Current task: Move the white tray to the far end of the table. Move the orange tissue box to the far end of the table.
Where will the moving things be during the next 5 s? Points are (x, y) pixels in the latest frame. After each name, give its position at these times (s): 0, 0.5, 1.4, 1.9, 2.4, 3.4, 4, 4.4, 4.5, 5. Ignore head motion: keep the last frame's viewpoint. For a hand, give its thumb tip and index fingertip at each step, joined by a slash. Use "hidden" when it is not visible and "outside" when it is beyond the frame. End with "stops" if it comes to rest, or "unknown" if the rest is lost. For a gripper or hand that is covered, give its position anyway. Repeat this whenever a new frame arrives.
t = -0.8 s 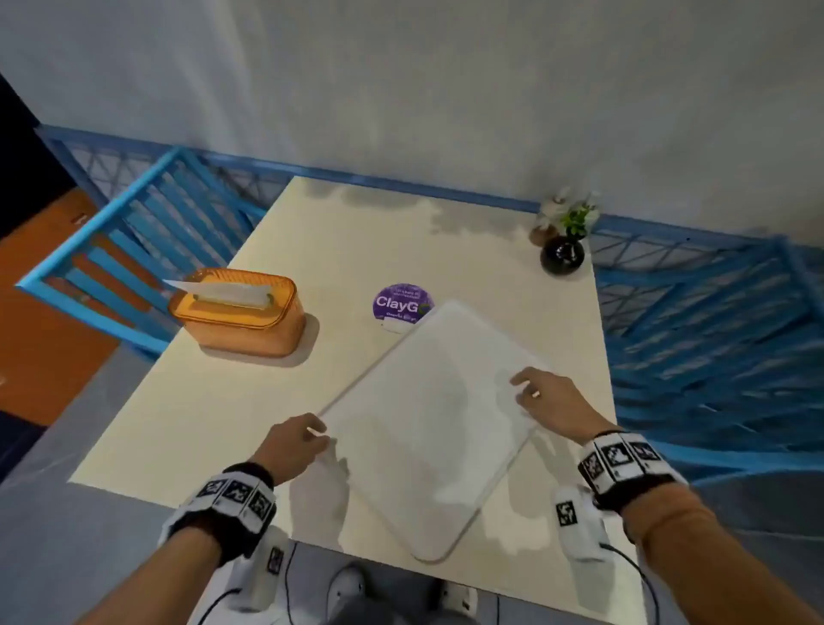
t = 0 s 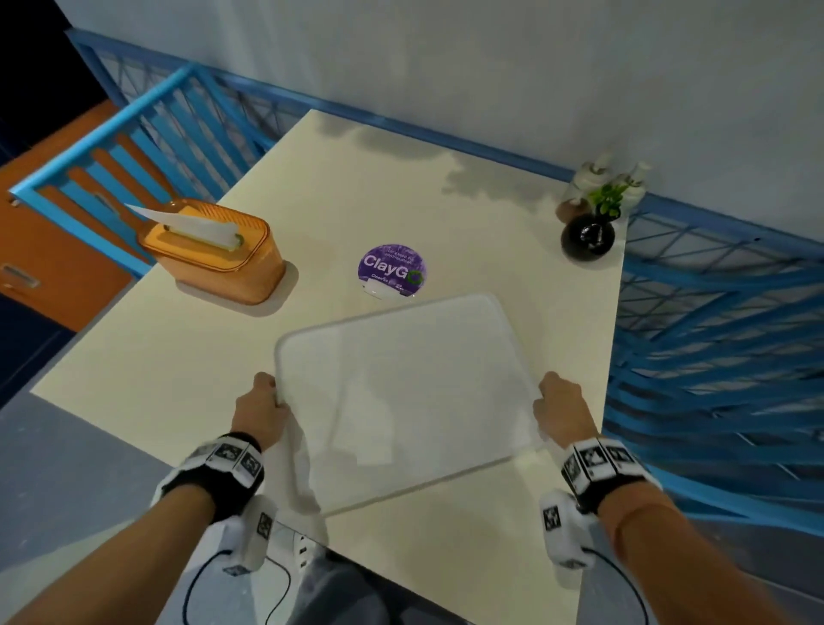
white tray: (407, 397) (425, 378) (437, 266) (451, 204) (457, 192) stops
orange tissue box: (214, 250) (214, 250) (214, 250) (214, 250) (214, 250) (214, 250) (214, 250) (229, 254) (233, 255) (289, 171)
left hand: (281, 405)/(273, 391) (308, 365)/(300, 339) (322, 271)/(331, 264) (350, 207)/(352, 205) (362, 196)/(363, 194) (349, 318)/(360, 307) (112, 296)/(123, 291) (140, 227)/(154, 229) (151, 231)/(164, 229) (226, 144)/(231, 149)
right hand: (546, 398)/(541, 398) (534, 446)/(544, 447) (526, 347)/(530, 342) (529, 272)/(531, 270) (538, 256)/(537, 257) (423, 374)/(414, 366) (247, 297)/(253, 288) (212, 250)/(221, 241) (221, 252)/(223, 242) (293, 163)/(290, 160)

